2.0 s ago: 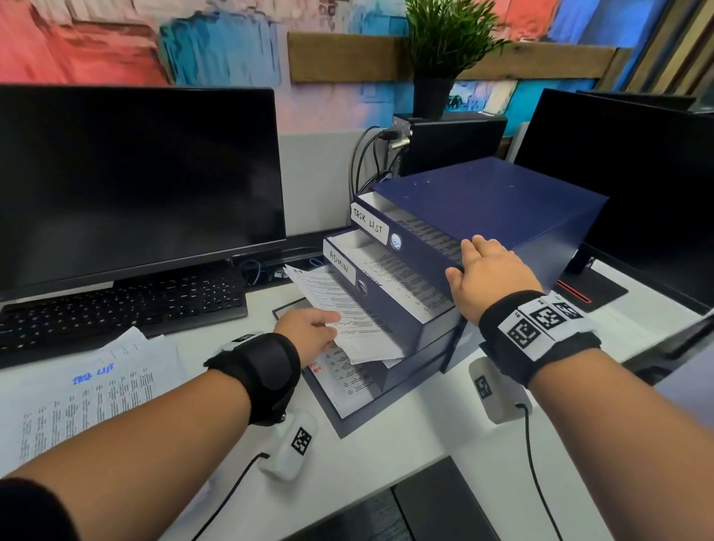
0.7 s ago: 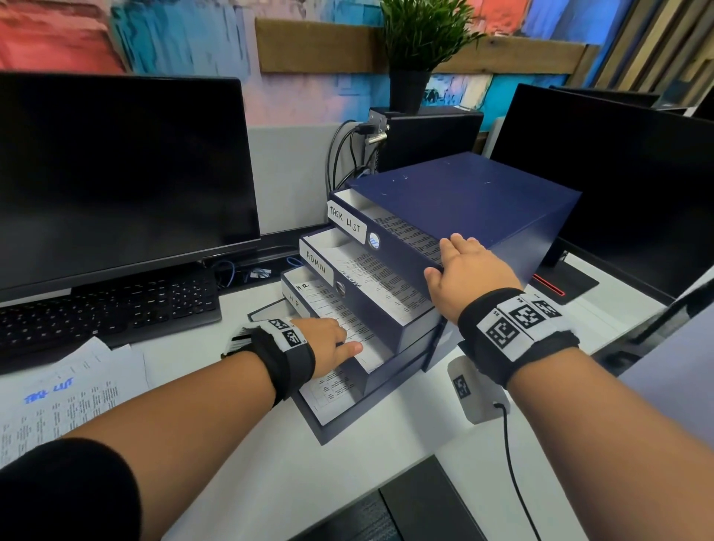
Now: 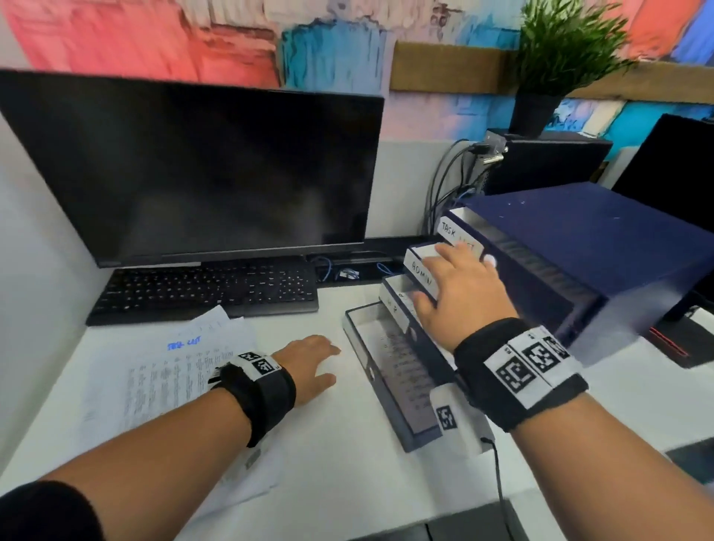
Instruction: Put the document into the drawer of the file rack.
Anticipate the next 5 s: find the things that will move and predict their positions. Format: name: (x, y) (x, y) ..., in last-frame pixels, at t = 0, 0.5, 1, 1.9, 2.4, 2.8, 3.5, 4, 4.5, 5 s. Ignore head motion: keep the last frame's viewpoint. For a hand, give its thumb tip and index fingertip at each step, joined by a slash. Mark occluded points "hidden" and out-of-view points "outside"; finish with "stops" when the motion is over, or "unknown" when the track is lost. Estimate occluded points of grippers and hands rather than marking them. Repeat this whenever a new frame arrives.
document headed TASK LIST in blue: (167, 388) (167, 388) (167, 388) (176, 425) (177, 451) (174, 451) (186, 451) (191, 470) (234, 434) (283, 431)
printed sheets headed I.T.: hidden hidden hidden hidden (161, 357) (128, 464) stops
left hand: (337, 371)/(343, 344) (158, 429)/(147, 404) (112, 404)/(91, 389) (117, 396)/(92, 401) (117, 392)/(114, 379) (155, 389)/(163, 385) (141, 389)/(137, 374) (116, 383)/(83, 406) (159, 329)/(162, 299) (258, 325)/(260, 335)
right hand: (413, 289)/(419, 254) (246, 414)/(246, 401) (241, 434)/(247, 408) (175, 343)/(177, 307) (219, 355)/(221, 356) (205, 340)/(217, 341) (267, 352)/(283, 334) (306, 352)/(289, 359) (294, 324)/(275, 321) (341, 313)/(322, 297)

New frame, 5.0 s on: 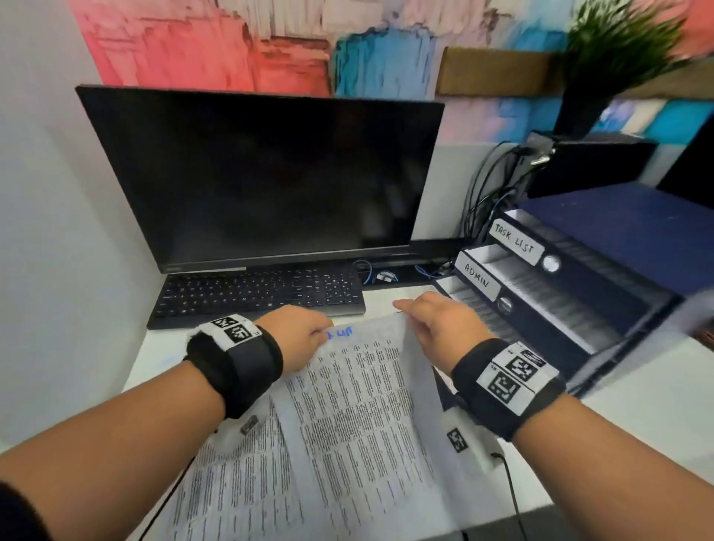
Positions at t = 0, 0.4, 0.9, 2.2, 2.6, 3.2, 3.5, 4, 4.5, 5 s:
document headed TASK LIST in blue: (363, 429) (424, 295) (505, 249) (569, 238) (608, 257) (635, 271) (612, 258) (612, 258) hidden hidden
left hand: (329, 326)/(330, 337) (332, 244)/(339, 256) (395, 245)/(408, 238) (479, 217)/(486, 205) (533, 262)/(553, 237) (537, 277)/(592, 247) (538, 287)/(593, 251) (378, 339)/(394, 304) (217, 421)/(191, 413) (192, 434)/(179, 417)
right hand: (413, 314)/(391, 299) (594, 291)/(598, 260) (695, 302)/(685, 275) (702, 306)/(684, 280) (701, 311)/(683, 280) (703, 312)/(683, 281) (700, 315)/(683, 278) (590, 299)/(575, 263) (339, 412)/(323, 402) (315, 438)/(325, 419)

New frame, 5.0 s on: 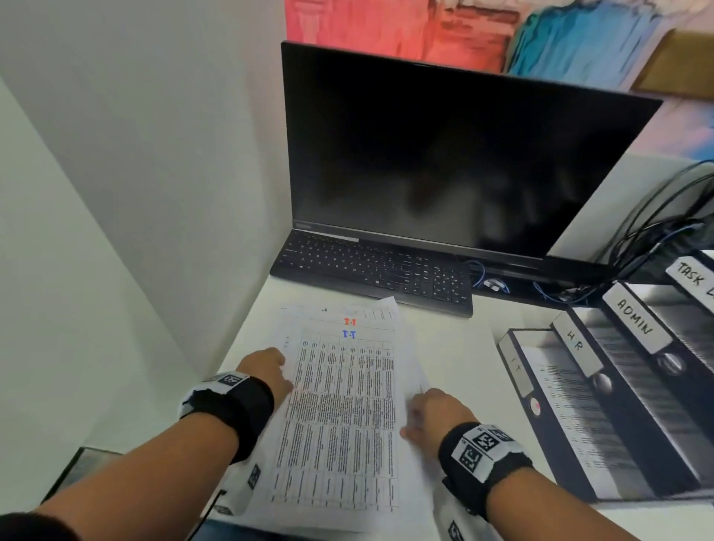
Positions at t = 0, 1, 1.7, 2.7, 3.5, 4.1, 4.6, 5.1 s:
printed sheets headed I.T.: (338, 418) (355, 428) (352, 441) (366, 402) (459, 351) (480, 304) (489, 368) (541, 396)
left hand: (292, 380)/(283, 361) (278, 357)/(289, 340) (315, 366)/(292, 333) (337, 353)/(340, 330) (411, 275)/(425, 203) (416, 261)/(423, 269) (426, 338)/(421, 336) (493, 362)/(471, 324)
right hand: (401, 426)/(412, 411) (443, 352)/(432, 352) (454, 378)/(429, 375) (424, 322)/(426, 317) (516, 307)/(518, 305) outside outside outside

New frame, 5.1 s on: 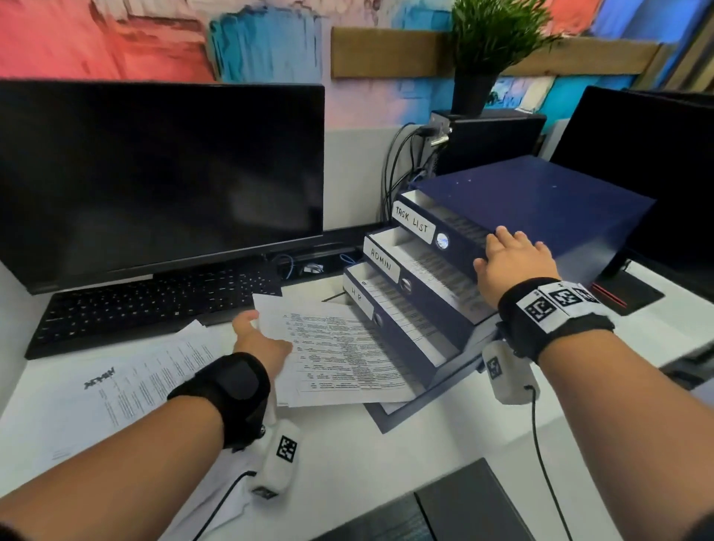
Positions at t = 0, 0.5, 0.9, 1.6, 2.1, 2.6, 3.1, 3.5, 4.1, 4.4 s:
printed sheets headed I.T.: (335, 355) (372, 363) (380, 360) (372, 373) stops
printed sheets headed ADMIN: (139, 385) (139, 385) (139, 385) (139, 385) (139, 385) (139, 385) (132, 438) (135, 435) (128, 442) (135, 396)
left hand: (284, 345)/(259, 320) (337, 370)/(344, 350) (343, 362)/(357, 348) (344, 379)/(364, 349) (215, 396)/(219, 360) (89, 447)/(71, 433) (93, 419)/(95, 408) (83, 437)/(69, 441) (74, 396)/(53, 376) (77, 336)/(89, 336)
right hand: (477, 257)/(490, 235) (471, 263)/(488, 230) (469, 267)/(488, 230) (469, 269)/(488, 229) (296, 319)/(294, 286) (219, 436)/(228, 428) (226, 437)/(228, 429) (223, 392)/(234, 334) (233, 330)/(236, 313) (222, 332)/(241, 289)

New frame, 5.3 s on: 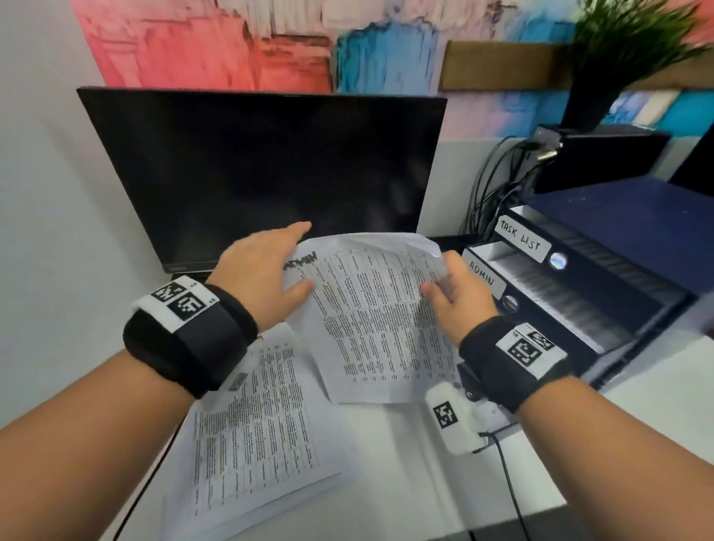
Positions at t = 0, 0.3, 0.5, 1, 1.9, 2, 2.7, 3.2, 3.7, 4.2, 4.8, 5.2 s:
printed sheets headed ADMIN: (374, 318) (380, 283) (368, 226) (368, 319) (351, 336) (350, 336) (347, 338) (344, 339) (367, 321) (373, 315) (385, 341) (333, 315)
left hand: (314, 277)/(308, 220) (312, 239)/(317, 241) (277, 206)/(289, 204) (304, 269)/(320, 270) (215, 392)/(192, 355) (214, 389)/(195, 352) (196, 356)/(188, 359) (221, 278)/(226, 260) (242, 286)/(261, 284) (306, 314)/(296, 287) (334, 293)/(334, 279) (274, 303)/(270, 285)
right hand: (421, 281)/(420, 274) (465, 260)/(470, 242) (534, 260)/(547, 229) (408, 267)/(413, 234) (381, 289)/(374, 279) (378, 290)/(372, 279) (381, 292)/(376, 281) (405, 308)/(398, 295) (421, 287)/(415, 280) (431, 296)/(456, 271) (463, 275)/(454, 260) (399, 271)/(417, 245)

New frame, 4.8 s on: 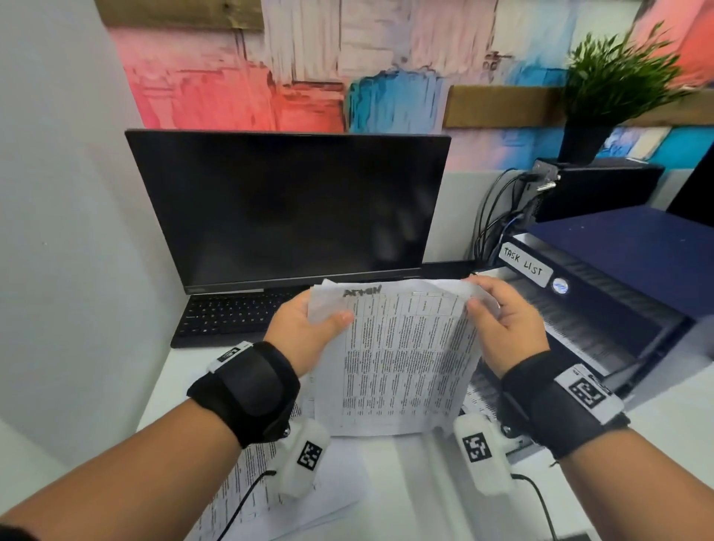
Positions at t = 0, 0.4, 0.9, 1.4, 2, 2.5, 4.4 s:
printed sheets headed ADMIN: (396, 359) (348, 334) (255, 375) (257, 375) (280, 364) (363, 285) (531, 306)
left hand: (348, 313)/(348, 300) (292, 322)/(289, 306) (214, 371)/(191, 338) (212, 381)/(206, 368) (235, 303)/(254, 274) (284, 255)/(296, 247) (498, 301)/(512, 287)
right hand: (469, 298)/(459, 283) (409, 294)/(426, 269) (304, 345)/(319, 314) (315, 341)/(309, 325) (329, 306)/(320, 303) (476, 275)/(481, 255) (678, 312)/(666, 302)

